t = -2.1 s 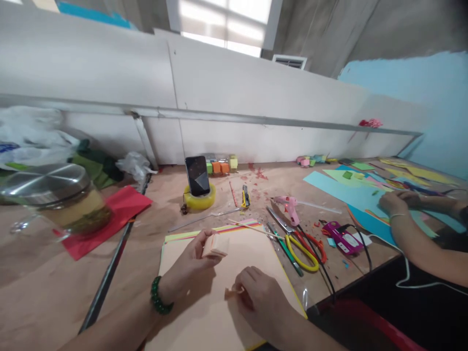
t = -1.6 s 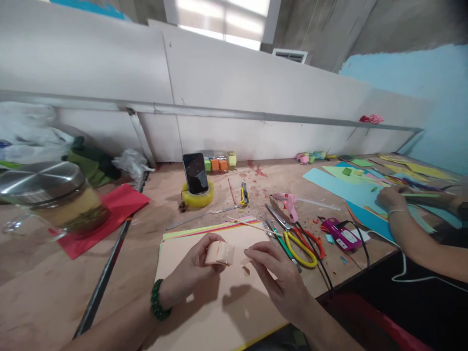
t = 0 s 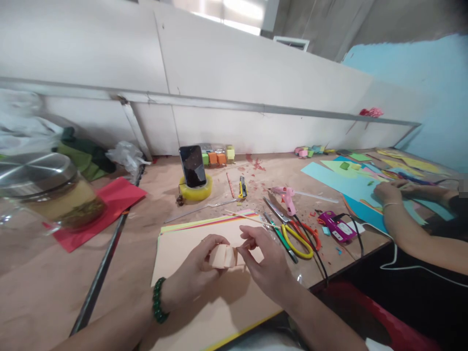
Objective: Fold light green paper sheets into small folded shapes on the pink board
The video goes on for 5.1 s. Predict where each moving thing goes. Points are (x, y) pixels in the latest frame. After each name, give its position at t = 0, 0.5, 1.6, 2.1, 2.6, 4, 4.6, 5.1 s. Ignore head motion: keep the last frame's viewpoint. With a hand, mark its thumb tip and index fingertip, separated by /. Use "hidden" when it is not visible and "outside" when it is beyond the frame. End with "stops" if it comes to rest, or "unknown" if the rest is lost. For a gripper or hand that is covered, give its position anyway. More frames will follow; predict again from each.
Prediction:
peach folded paper box: (223, 256) (223, 258) (221, 253) (220, 253) (220, 254) (219, 260) (221, 265) (219, 268)
left hand: (224, 267)/(229, 251) (226, 267)/(230, 253) (227, 262)/(227, 244) (227, 263)/(226, 244) (228, 263)/(226, 245) (227, 271)/(223, 244) (229, 263)/(222, 242) (220, 260)/(225, 248)
right hand: (247, 245)/(239, 232) (247, 245)/(238, 235) (241, 260)/(236, 263) (243, 262)/(233, 267) (244, 265)/(233, 271) (247, 264)/(238, 264) (338, 271)/(325, 259) (274, 245)/(258, 252)

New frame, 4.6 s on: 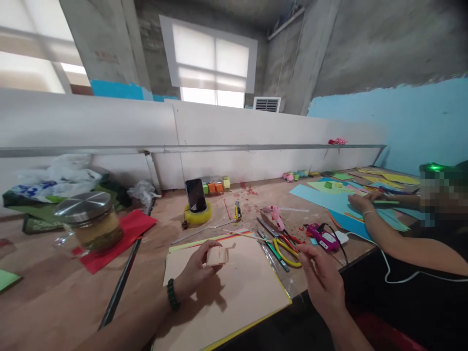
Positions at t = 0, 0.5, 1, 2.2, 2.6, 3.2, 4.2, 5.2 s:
peach folded paper box: (217, 255) (218, 261) (215, 256) (227, 186) stops
left hand: (226, 264)/(221, 251) (219, 265)/(223, 254) (219, 260)/(219, 249) (213, 269)/(222, 257) (214, 274)/(223, 261) (215, 273)/(223, 262) (219, 257)/(224, 255) outside/(217, 313)
right hand: (302, 256)/(296, 251) (248, 232)/(243, 246) unknown

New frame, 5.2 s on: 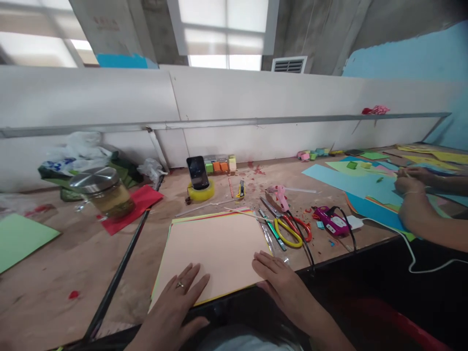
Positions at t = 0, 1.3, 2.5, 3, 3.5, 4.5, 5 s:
light green paper sheet: hidden (216, 281) (230, 282) (247, 225) (260, 182) (222, 261) (218, 252)
peach-topped bundle of paper sheets: (216, 253) (217, 242) (219, 240) (213, 251) stops
left hand: (200, 306)/(210, 278) (178, 281)/(202, 262) (183, 272)/(201, 261) (182, 292)/(206, 273) (209, 293)/(212, 263) (196, 290)/(205, 289) unknown
right hand: (263, 279)/(250, 268) (242, 278)/(242, 288) (283, 288)/(270, 291) unknown

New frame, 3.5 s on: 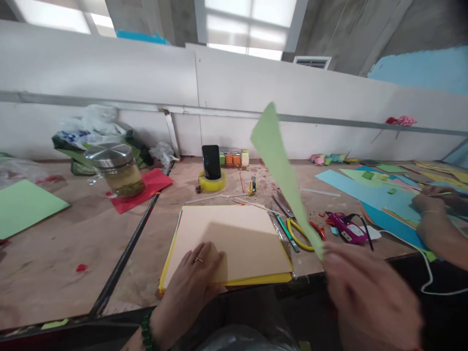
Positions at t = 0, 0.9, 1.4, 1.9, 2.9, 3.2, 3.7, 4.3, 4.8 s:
light green paper sheet: (285, 175) (234, 253) (230, 243) (233, 254) (229, 250) (231, 251) (232, 251) (232, 231) (235, 237)
left hand: (216, 283)/(221, 253) (206, 278)/(216, 279) unknown
right hand: (327, 294)/(321, 286) (285, 268)/(269, 269) (277, 267)/(275, 272) (271, 253)/(278, 264) (266, 253)/(268, 252) (266, 253)/(264, 244) (266, 253)/(266, 243) (265, 231)/(267, 214) (262, 230)/(264, 214)

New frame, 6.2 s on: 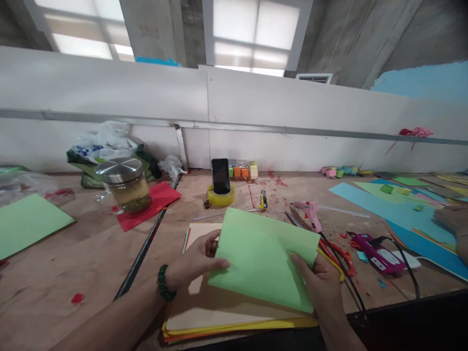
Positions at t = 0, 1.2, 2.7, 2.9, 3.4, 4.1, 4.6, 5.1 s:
light green paper sheet: (265, 256) (265, 259) (258, 273) (256, 272) (253, 274) (258, 273) (260, 273) (255, 274)
left hand: (232, 266)/(238, 239) (234, 255)/(236, 247) (231, 241)/(224, 249) (228, 239)/(219, 250) stops
right hand: (291, 254)/(289, 246) (292, 254)/(289, 248) (296, 250)/(295, 258) (298, 250)/(299, 262) stops

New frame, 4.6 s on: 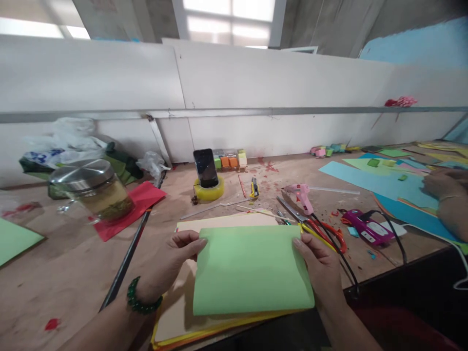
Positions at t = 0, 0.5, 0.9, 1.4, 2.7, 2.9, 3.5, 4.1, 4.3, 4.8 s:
light green paper sheet: (252, 268) (246, 270) (248, 269) (244, 269) (239, 267) (244, 268) (243, 271) (237, 272) (241, 274) (241, 273)
left hand: (210, 241)/(204, 250) (210, 237)/(204, 249) (211, 240)/(202, 250) (206, 238)/(197, 250) (218, 250)/(215, 257) (235, 257)/(226, 252) (246, 286)/(250, 252) (241, 274)/(252, 251) stops
right hand: (293, 241)/(294, 248) (292, 238)/(292, 247) (292, 239)/(292, 248) (283, 238)/(284, 244) (270, 247)/(267, 229) (270, 246)/(267, 227) (271, 246)/(266, 230) (256, 295)/(243, 299) (245, 313)/(232, 303) (244, 334)/(241, 331)

